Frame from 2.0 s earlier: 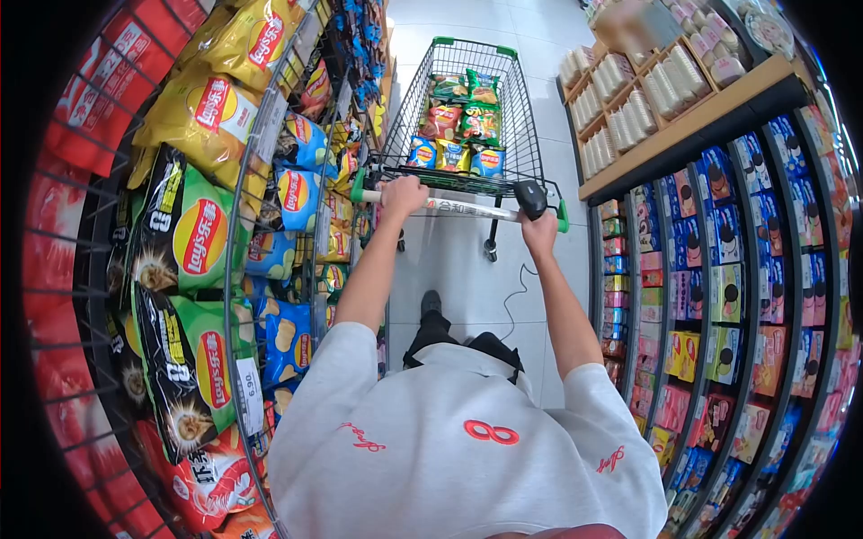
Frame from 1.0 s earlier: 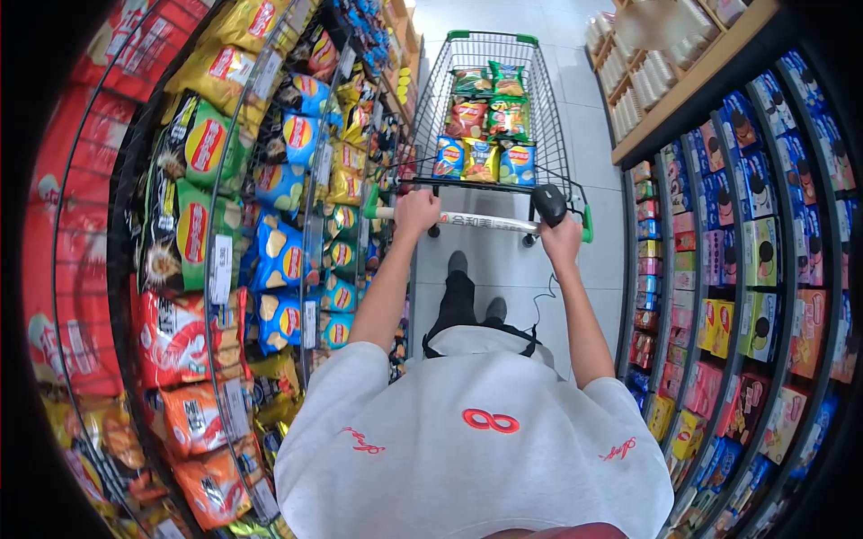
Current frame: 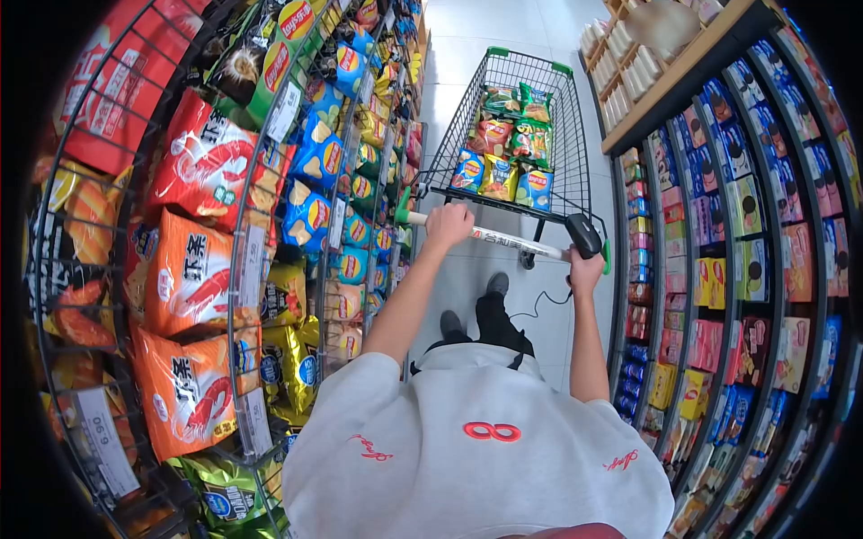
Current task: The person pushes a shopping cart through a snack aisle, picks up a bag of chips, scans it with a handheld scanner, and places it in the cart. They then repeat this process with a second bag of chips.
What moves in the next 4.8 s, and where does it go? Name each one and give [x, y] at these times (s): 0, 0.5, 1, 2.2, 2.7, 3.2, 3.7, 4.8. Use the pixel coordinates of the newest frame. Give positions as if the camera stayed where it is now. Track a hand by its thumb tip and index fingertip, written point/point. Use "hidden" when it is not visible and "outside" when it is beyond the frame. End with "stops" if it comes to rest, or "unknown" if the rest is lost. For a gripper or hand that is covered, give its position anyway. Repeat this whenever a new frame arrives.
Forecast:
shopping cart with green trim: [510, 148] [514, 198] [552, 240] [496, 408] [489, 454] [503, 464] [500, 477] [463, 534]
black handheld barcode scanner: [583, 234] [583, 285] [586, 339] [592, 434] [565, 474] [553, 490] [573, 478] outside
left hand: [469, 214]/[461, 219] [471, 268]/[464, 269] [482, 324]/[474, 324] [491, 457]/[485, 456] [472, 499]/[468, 499] [465, 504]/[463, 502] [486, 509]/[483, 506] outside
right hand: [573, 247]/[577, 245] [575, 297]/[582, 294] [579, 354]/[588, 349] [580, 442]/[584, 437] [558, 481]/[566, 476] [553, 495]/[560, 492] [569, 486]/[576, 478] outside

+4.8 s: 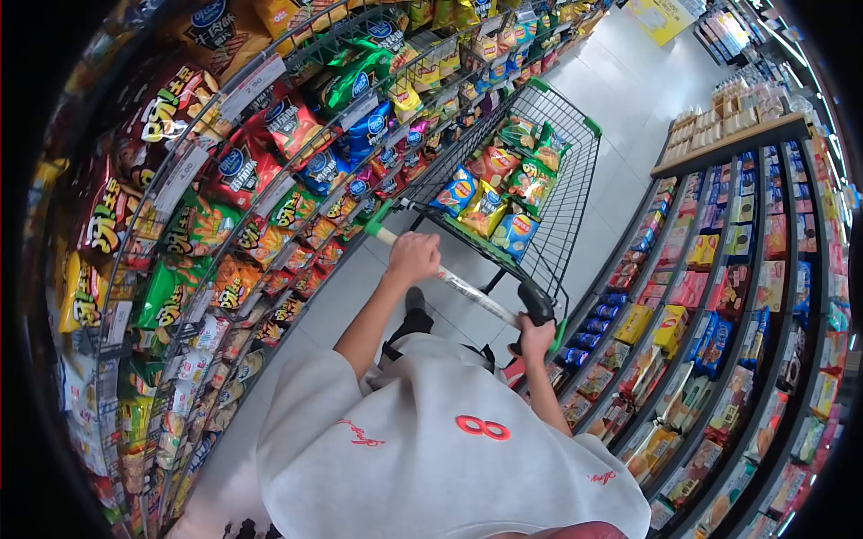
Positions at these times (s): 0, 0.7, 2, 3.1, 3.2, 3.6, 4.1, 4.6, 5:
shopping cart with green trim: [504, 186] [490, 270] [408, 315] [450, 272] [469, 265] [508, 252] [535, 245] [548, 232] [560, 202]
black handheld barcode scanner: [535, 302] [445, 364] [456, 404] [453, 396] [467, 383] [499, 347] [531, 334] [549, 329] [564, 302]
left hand: [434, 250]/[432, 248] [368, 289]/[369, 288] [347, 375]/[346, 370] [354, 332]/[345, 333] [365, 319]/[357, 321] [398, 278]/[389, 279] [430, 269]/[419, 270] [449, 266]/[438, 269] [467, 237]/[454, 242]
right hand: [524, 317]/[528, 314] [441, 377]/[453, 369] [446, 415]/[454, 410] [442, 407]/[451, 405] [456, 394]/[466, 392] [486, 359]/[497, 359] [522, 346]/[529, 345] [539, 338]/[546, 339] [554, 310]/[559, 311]

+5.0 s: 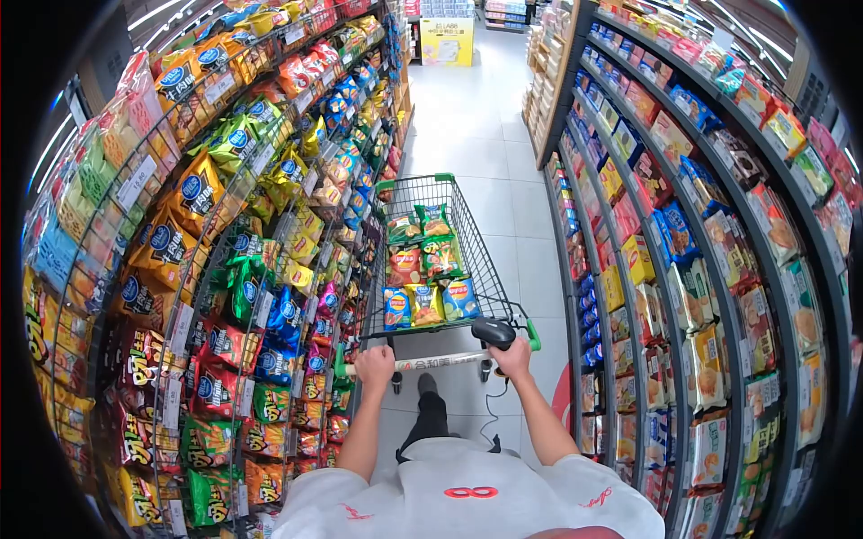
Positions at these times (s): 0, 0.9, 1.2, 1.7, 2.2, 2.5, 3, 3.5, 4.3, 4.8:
shopping cart with green trim: [426, 269] [413, 208] [407, 195] [410, 180] [416, 153] [421, 140] [427, 123] [425, 110] [425, 97] [434, 88]
black handheld barcode scanner: [494, 333] [482, 248] [476, 235] [475, 213] [471, 185] [467, 168] [462, 148] [463, 132] [471, 113] [479, 102]
left hand: [385, 345]/[383, 355] [387, 263]/[385, 273] [383, 245]/[380, 255] [380, 225]/[377, 235] [381, 193]/[378, 203] [382, 175]/[379, 185] [386, 154]/[382, 163] [392, 135]/[389, 143] [408, 119]/[405, 127] [425, 104]/[417, 115]
right hand: [490, 345]/[498, 342] [476, 257]/[486, 261] [469, 245]/[479, 249] [467, 221]/[475, 230] [464, 189]/[465, 200] [458, 170]/[463, 181] [455, 150]/[460, 159] [458, 133]/[460, 143] [466, 115]/[467, 123] [474, 104]/[476, 107]

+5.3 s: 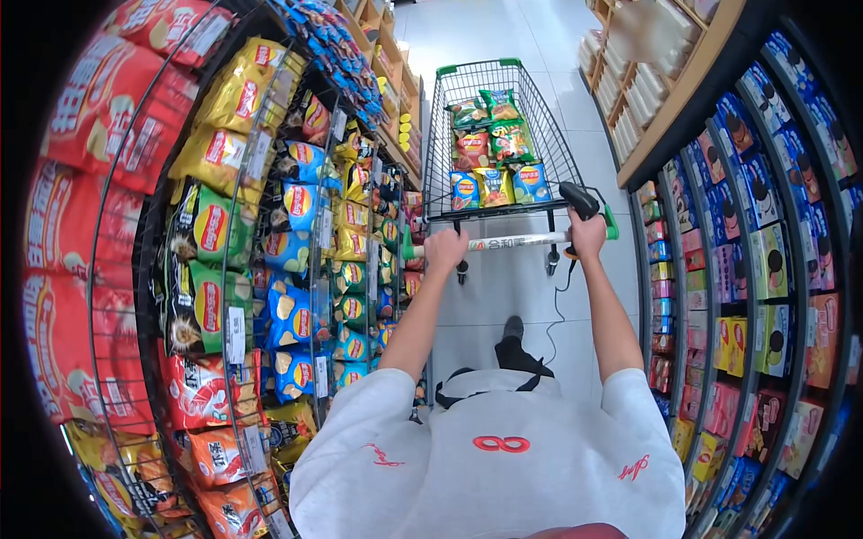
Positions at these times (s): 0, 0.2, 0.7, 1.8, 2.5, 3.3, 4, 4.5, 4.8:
shopping cart with green trim: [494, 154] [496, 140] [485, 111] [463, 47] [478, 35] [467, 70] [448, 123] [473, 130] [492, 141]
black handheld barcode scanner: [578, 199] [582, 179] [572, 138] [533, 68] [549, 48] [567, 90] [536, 172] [508, 209] [530, 216]
left hand: [465, 230]/[453, 243] [470, 216]/[460, 230] [469, 179]/[460, 193] [446, 92]/[442, 104] [476, 76]/[474, 89] [476, 124]/[473, 134] [431, 194]/[431, 205] [412, 216]/[413, 224] [431, 228]/[428, 237]
right hand: [571, 206]/[577, 219] [575, 186]/[581, 198] [565, 143]/[570, 153] [527, 72]/[535, 83] [545, 51]/[554, 59] [562, 95]/[565, 99] [531, 182]/[537, 186] [505, 221]/[517, 220] [530, 229]/[538, 225]

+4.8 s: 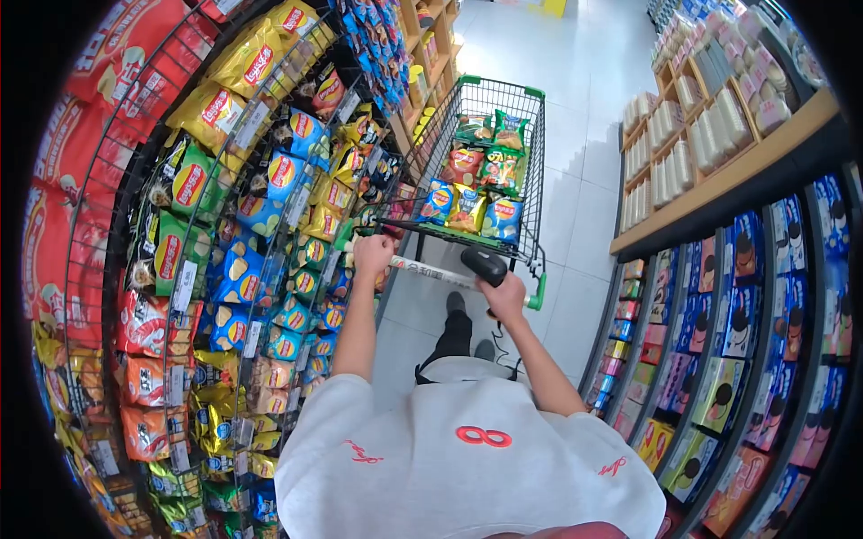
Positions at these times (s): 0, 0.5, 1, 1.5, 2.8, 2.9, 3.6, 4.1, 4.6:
shopping cart with green trim: [479, 178] [479, 211] [454, 252] [412, 307] [401, 427] [396, 438] [369, 489] [387, 518] outside
black handheld barcode scanner: [484, 265] [556, 291] [581, 329] [520, 387] [425, 493] [429, 496] [420, 515] outside outside
left hand: [391, 240]/[386, 247] [438, 300]/[434, 308] [459, 367]/[456, 360] [404, 397]/[397, 391] [354, 472]/[355, 472] [358, 480]/[359, 480] [349, 514]/[349, 512] [341, 528]/[342, 526] outside
right hand: [478, 279]/[490, 277] [547, 304]/[554, 304] [568, 336]/[573, 337] [508, 393]/[511, 396] [421, 505]/[430, 498] [424, 506]/[435, 501] [412, 522]/[427, 518] outside outside

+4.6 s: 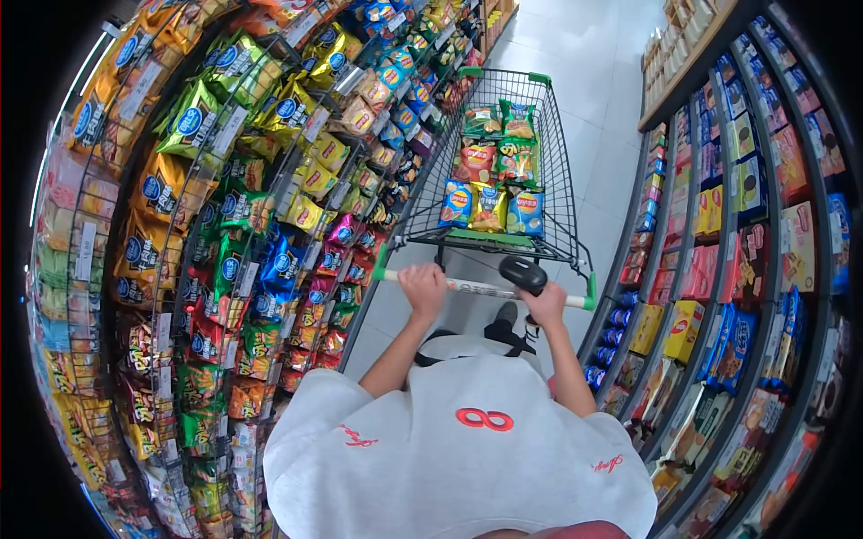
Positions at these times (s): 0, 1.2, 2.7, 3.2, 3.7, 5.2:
shopping cart with green trim: [495, 175] [433, 273] [352, 320] [331, 303] [334, 277] [350, 296]
black handheld barcode scanner: [523, 275] [400, 364] [404, 425] [385, 396] [371, 350] [387, 365]
shiny green chip bag: [227, 268] [227, 268] [227, 268] [227, 268] [213, 261] [278, 313]
left hand: [437, 269]/[436, 274] [348, 310]/[348, 310] [337, 389]/[336, 387] [324, 367]/[326, 362] [220, 287]/[197, 285] [231, 293]/[230, 300]
right hand: [518, 289]/[529, 285] [400, 379]/[412, 375] [392, 432]/[403, 425] [379, 405]/[387, 399] [364, 362]/[382, 363] [378, 377]/[381, 364]

